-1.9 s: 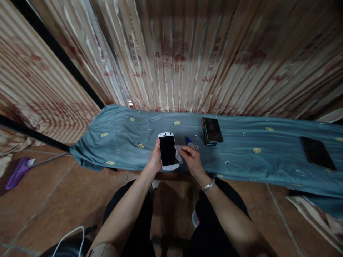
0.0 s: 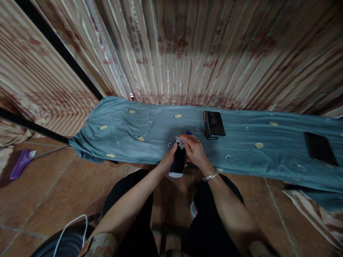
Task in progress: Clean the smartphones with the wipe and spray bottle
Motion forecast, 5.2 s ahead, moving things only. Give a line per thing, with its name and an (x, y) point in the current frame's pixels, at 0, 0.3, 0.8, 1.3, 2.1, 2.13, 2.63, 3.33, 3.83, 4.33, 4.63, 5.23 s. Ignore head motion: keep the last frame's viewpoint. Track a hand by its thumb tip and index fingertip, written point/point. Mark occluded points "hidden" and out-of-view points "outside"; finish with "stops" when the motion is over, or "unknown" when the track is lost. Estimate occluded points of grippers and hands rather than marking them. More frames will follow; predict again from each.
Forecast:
white smartphone: (178, 159) (177, 156) (178, 153) (178, 149) (168, 137) (167, 137) (169, 140) (175, 146) (174, 149) (172, 142) (168, 140) (162, 138)
small grey-white wipe: (180, 143) (184, 143) (186, 138) (187, 135) (173, 142) (172, 143) (180, 138) (178, 135) (173, 138) (167, 154) (165, 155) (171, 154)
left hand: (177, 144)/(186, 147) (173, 142)/(186, 146) (171, 142)/(185, 143) (170, 144)/(181, 146) (161, 134)/(171, 134) (160, 134)/(171, 134) (162, 137)/(172, 137) (171, 141)/(179, 142) (168, 139)/(180, 141) (166, 136)/(174, 143) (166, 138)/(174, 142) (156, 134)/(167, 134)
right hand: (184, 142)/(176, 138) (187, 141)/(181, 138) (185, 136)/(183, 136) (187, 134)/(186, 133) (176, 142)/(173, 141) (175, 143)/(172, 142) (185, 137)/(182, 134) (181, 136)/(176, 130) (177, 143)/(169, 137) (171, 155)/(161, 152) (170, 157)/(159, 154) (175, 153)/(167, 153)

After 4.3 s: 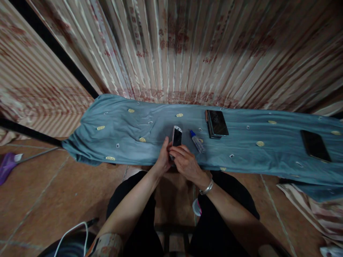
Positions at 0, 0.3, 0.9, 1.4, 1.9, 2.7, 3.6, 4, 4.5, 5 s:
white smartphone: (176, 143) (172, 140) (166, 138) (165, 138) (172, 142) (179, 153) (175, 150) (172, 145) (168, 142) (164, 141)
small grey-white wipe: (171, 156) (169, 157) (175, 155) (179, 150) (182, 146) (190, 135) hidden hidden (166, 158) (169, 156)
left hand: (169, 136)/(178, 143) (169, 138)/(177, 142) (158, 134)/(171, 134) (158, 134)/(170, 134) (167, 139)/(176, 138) (173, 146)/(186, 153) (167, 144)/(177, 145) (162, 138)/(175, 145) (162, 137)/(176, 142) (155, 135)/(172, 136)
right hand: (176, 156)/(165, 154) (175, 158)/(164, 156) (180, 154)/(171, 155) (181, 147)/(177, 144) (182, 143)/(180, 140) (193, 137)/(187, 133) (174, 154)/(166, 148) (170, 164)/(161, 159) (169, 168)/(161, 163) (175, 165)/(166, 158)

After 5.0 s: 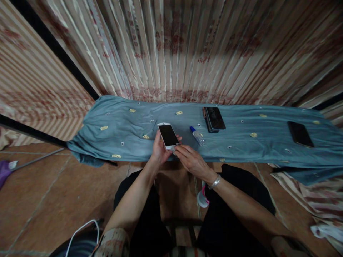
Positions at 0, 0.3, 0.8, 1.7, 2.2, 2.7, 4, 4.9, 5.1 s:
white smartphone: (168, 136) (167, 136) (168, 135) (178, 142) (183, 147) (185, 148) (183, 149) (184, 141) (182, 139)
small grey-white wipe: (174, 149) (179, 150) (182, 150) (187, 142) (193, 130) (193, 130) (183, 136) (198, 133) (191, 135)
left hand: (158, 131)/(174, 131) (158, 131)/(174, 131) (160, 130)/(173, 131) (170, 136)/(183, 137) (176, 139)/(191, 146) (180, 140)/(190, 151) (181, 142)/(187, 148) (172, 135)/(190, 138) (172, 134)/(187, 134)
right hand: (179, 156)/(171, 152) (184, 154)/(175, 150) (186, 148)/(180, 146) (189, 138)/(186, 137) (197, 130)/(192, 129) (196, 131)/(190, 129) (185, 141)/(179, 138) (196, 127)/(192, 127) (192, 130)/(189, 132)

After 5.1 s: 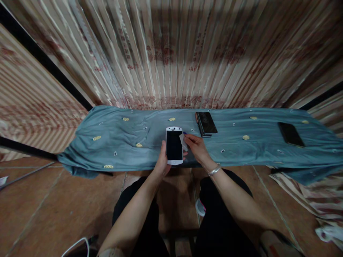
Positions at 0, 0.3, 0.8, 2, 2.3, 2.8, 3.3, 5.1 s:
white smartphone: (174, 146) (174, 144) (161, 136) (163, 138) (167, 139) (177, 151) (175, 146) (184, 146)
small grey-white wipe: (183, 141) (182, 142) (175, 156) (166, 150) (168, 151) (174, 140) (178, 138) (187, 136)
left hand: (164, 141)/(179, 140) (166, 139)/(177, 137) (150, 133)/(165, 129) (158, 135)/(167, 135) (158, 138)/(170, 135) (169, 143)/(181, 138) (167, 140)/(180, 136) (177, 140)/(188, 138)
right hand: (183, 137)/(181, 138) (182, 139)/(179, 140) (176, 152)/(172, 152) (171, 157)/(161, 150) (172, 155)/(163, 150) (178, 143)/(171, 134) (182, 141)/(176, 133) (191, 138)/(185, 130)

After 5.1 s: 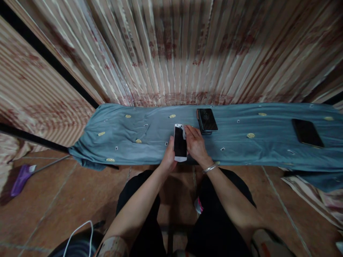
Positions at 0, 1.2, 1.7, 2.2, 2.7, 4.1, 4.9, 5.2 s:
white smartphone: (180, 143) (183, 136) (190, 146) (184, 148) (181, 145) (168, 138) (170, 141) (174, 146)
small grey-white wipe: (184, 133) (190, 137) (198, 137) (187, 132) (188, 137) (164, 152) (176, 144) (179, 138)
left hand: (173, 137)/(185, 135) (185, 139)/(179, 130) (200, 152)/(193, 135) (187, 136)/(191, 140) (180, 136)/(188, 137) (160, 131)/(173, 134) (163, 132)/(176, 134) (168, 136)/(178, 136)
right hand: (188, 135)/(182, 126) (189, 140)/(187, 136) (196, 133)/(194, 130) (191, 141)/(187, 128) (190, 139)/(185, 129) (174, 160)/(164, 149) (182, 151)/(174, 140) (184, 144)/(177, 134)

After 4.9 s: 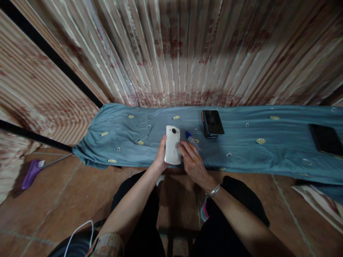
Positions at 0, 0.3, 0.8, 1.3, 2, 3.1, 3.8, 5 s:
white smartphone: (173, 145) (177, 149) (180, 154) (180, 153) (179, 152) (177, 150) (175, 145) (176, 143)
small grey-white wipe: (178, 148) (182, 142) (185, 142) (183, 141) (185, 142) (188, 142) (184, 147) (175, 158)
left hand: (165, 135)/(179, 137) (171, 140)/(181, 139) (178, 142)/(186, 143) (179, 141)/(186, 145) (176, 141)/(184, 142) (170, 139)/(184, 141) (168, 136)/(180, 137) (169, 135)/(182, 139)
right hand: (185, 156)/(176, 145) (187, 149)/(180, 138) (188, 144)/(183, 132) (187, 145)/(181, 133) (189, 144)/(183, 133) (191, 146)/(185, 135) (189, 152)/(181, 140) (180, 160)/(172, 151)

